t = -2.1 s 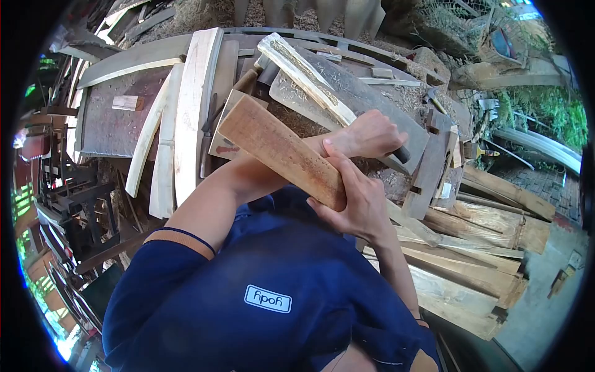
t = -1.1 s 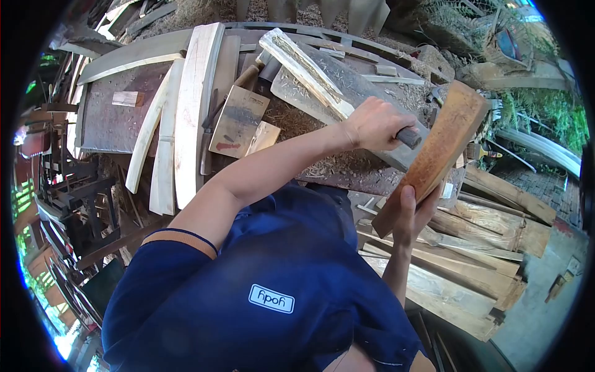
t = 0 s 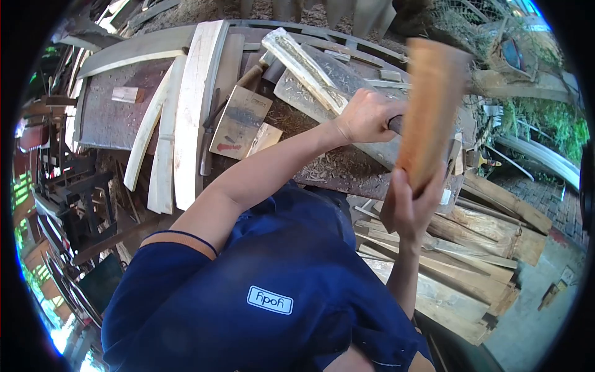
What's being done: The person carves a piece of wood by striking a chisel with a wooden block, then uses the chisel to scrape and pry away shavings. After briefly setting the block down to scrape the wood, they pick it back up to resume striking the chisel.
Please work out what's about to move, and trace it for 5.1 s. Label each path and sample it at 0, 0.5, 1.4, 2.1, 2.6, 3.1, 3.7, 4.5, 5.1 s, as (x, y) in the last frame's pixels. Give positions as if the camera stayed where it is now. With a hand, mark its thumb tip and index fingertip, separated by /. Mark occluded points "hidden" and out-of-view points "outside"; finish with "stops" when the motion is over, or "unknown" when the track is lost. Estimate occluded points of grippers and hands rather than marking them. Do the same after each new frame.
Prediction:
reddish-brown wooden striking block: (425, 135) (423, 138) (487, 165) (424, 136) (414, 140) (467, 163) (463, 184) (417, 143) (419, 129)
dark-handled chisel: (394, 123) (332, 31) (358, 73) (344, 24) (347, 38) (391, 102) (392, 136) (337, 44) (390, 108)
left hand: (394, 127)/(406, 115) (365, 30)/(349, 49) (382, 66)/(363, 74) (376, 29)/(363, 42) (373, 36)/(356, 53) (399, 103)/(392, 95) (396, 139)/(395, 126) (363, 38)/(349, 54) (403, 109)/(395, 97)
right hand: (395, 171)/(421, 155) (398, 164)/(415, 155) (421, 166)/(441, 145) (395, 164)/(412, 154) (388, 166)/(405, 155) (419, 186)/(440, 153) (393, 185)/(417, 169) (386, 173)/(408, 165) (389, 166)/(412, 147)

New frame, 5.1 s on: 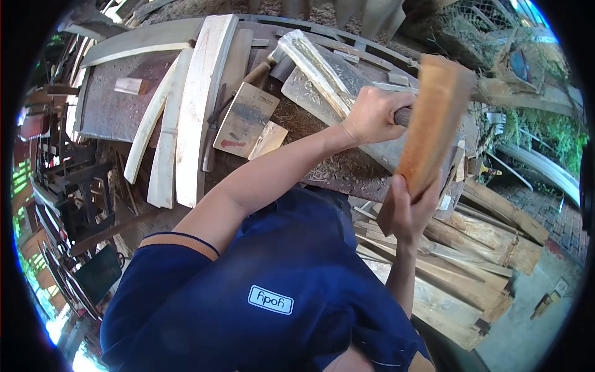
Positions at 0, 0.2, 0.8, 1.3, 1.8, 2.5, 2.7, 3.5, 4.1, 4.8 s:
reddish-brown wooden striking block: (429, 139) (443, 141) (429, 153) (436, 149) (429, 155) (451, 160) (470, 166) (425, 158) (455, 155) (418, 138)
dark-handled chisel: (401, 116) (402, 126) (360, 41) (410, 135) (374, 74) (387, 80) (409, 121) (324, 30) (383, 76) (372, 84)
left hand: (414, 118)/(407, 106) (409, 129)/(412, 113) (386, 41)/(372, 55) (417, 133)/(415, 124) (398, 78)/(387, 82) (412, 82)/(392, 84) (416, 122)/(412, 114) (353, 19)/(342, 39) (406, 71)/(386, 78) (394, 84)/(383, 89)
right hand: (397, 175)/(420, 157) (401, 179)/(421, 164) (400, 177)/(419, 168) (411, 179)/(425, 173) (402, 181)/(422, 172) (418, 187)/(434, 174) (427, 203)/(452, 172) (397, 184)/(414, 175) (413, 183)/(430, 171) (391, 171)/(414, 161)

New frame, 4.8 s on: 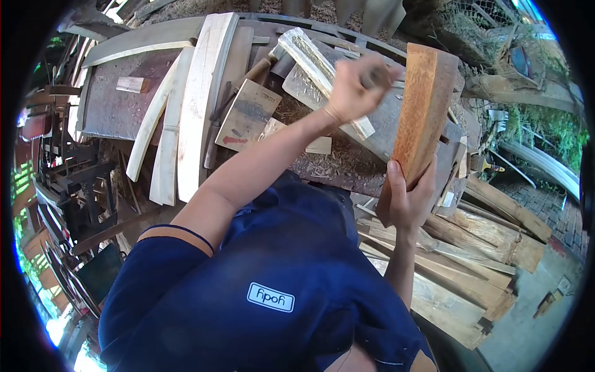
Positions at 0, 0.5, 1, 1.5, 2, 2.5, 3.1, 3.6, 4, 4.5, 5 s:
reddish-brown wooden striking block: (418, 130) (423, 144) (405, 155) (415, 160) (408, 173) (425, 181) (438, 153) (437, 112) (453, 75) (458, 97) (448, 133)
dark-handled chisel: (372, 77) (382, 79) (264, 48) (273, 91) (318, 84) (399, 65) (395, 74) (410, 85) (391, 76) (370, 68) (392, 64)
pale grooved wood piece: (324, 79) (324, 79) (322, 72) (344, 69) (381, 107) (413, 118) stops
left hand: (394, 76)/(383, 82) (405, 81)/(389, 80) (306, 60)/(326, 49) (320, 79)/(320, 80) (359, 115)/(363, 89) (411, 42)/(400, 37) (402, 33)/(389, 42) (413, 60)/(405, 58) (426, 72)/(421, 43) (360, 34)/(354, 32) (397, 33)/(390, 29)
right hand: (392, 163)/(415, 153) (396, 171)/(413, 163) (392, 171)/(404, 166) (400, 176)/(414, 175) (391, 192)/(407, 192) (410, 196)/(419, 197) (430, 170)/(437, 167) (434, 129)/(439, 115) (457, 105)/(465, 78) (459, 114)/(456, 95) (450, 146)/(448, 136)

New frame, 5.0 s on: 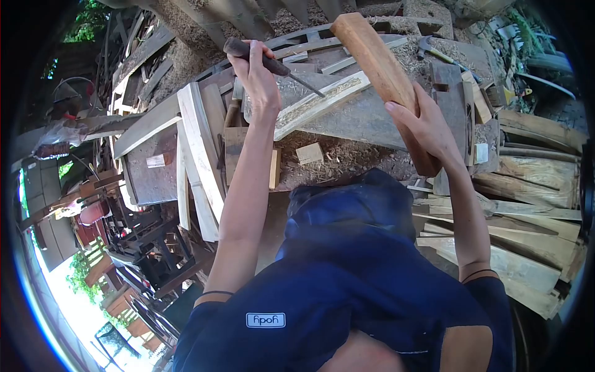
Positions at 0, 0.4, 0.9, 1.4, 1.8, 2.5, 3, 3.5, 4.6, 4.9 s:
reddish-brown wooden striking block: (390, 88) (380, 37) (344, 32) (376, 94) (372, 104) (377, 99) (368, 94) (406, 85) (488, 127) (389, 98)
dark-handled chisel: (276, 68) (300, 44) (306, 55) (298, 66) (312, 63) (325, 58) (315, 63) (365, 101) (377, 113) (332, 89)
left hand: (255, 41)/(249, 42) (314, 30)/(301, 28) (313, 34)/(307, 27) (278, 17)/(284, 41) (316, 14)/(309, 42) (356, 38)/(336, 58) (350, 50)/(339, 68) (375, 104)/(376, 92) (380, 113)/(370, 110) (345, 88)/(339, 87)
right hand: (390, 106)/(403, 90) outside (349, 56)/(371, 29) (372, 106)/(382, 95) (370, 121)/(386, 99) (368, 110)/(384, 103) (358, 105)/(372, 100) (393, 102)/(403, 95) (448, 166)/(445, 104) (385, 148)/(396, 116)

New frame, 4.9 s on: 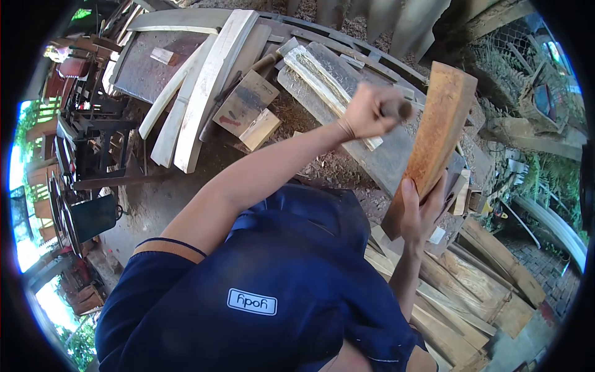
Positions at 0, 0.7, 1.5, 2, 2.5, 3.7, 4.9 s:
reddish-brown wooden striking block: (433, 147) (457, 154) (447, 150) (445, 159) (466, 161) (493, 229) hidden
dark-handled chisel: (393, 109) (396, 100) (371, 68) (375, 71) (414, 125) (414, 127) (375, 69)
left hand: (402, 116)/(399, 111) (410, 105)/(404, 103) (397, 73)/(382, 85) (401, 74)/(386, 84) (410, 130)/(415, 119) (410, 132)/(413, 121) (400, 70)/(387, 80)
right hand: (408, 179)/(425, 163) (426, 183)/(445, 167) (424, 174)/(438, 158) (426, 178)/(437, 162) (422, 188)/(437, 170) (454, 212)/(464, 185) unknown

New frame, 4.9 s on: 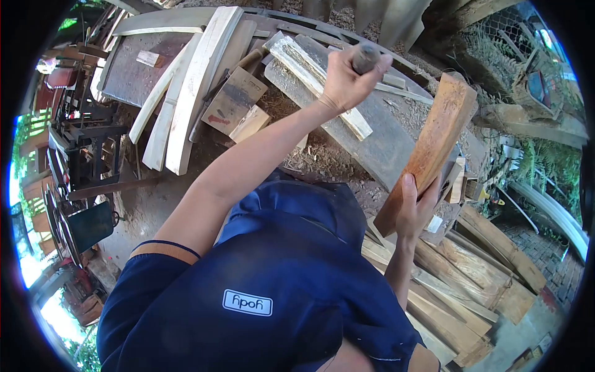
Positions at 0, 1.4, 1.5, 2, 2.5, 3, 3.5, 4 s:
reddish-brown wooden striking block: hidden (418, 133) (416, 133) (417, 141) (489, 176) (421, 126) (434, 142) (485, 165)
dark-handled chisel: (363, 60) (382, 105) (358, 67) (328, 31) (384, 99) (379, 97) (335, 38) (382, 87)
left hand: (390, 60)/(377, 70) (392, 109)/(385, 103) (380, 69)/(369, 82) (354, 32)/(342, 47) (391, 102)/(392, 94) (386, 103)/(384, 95) (360, 36)/(348, 51) (399, 88)/(390, 84)

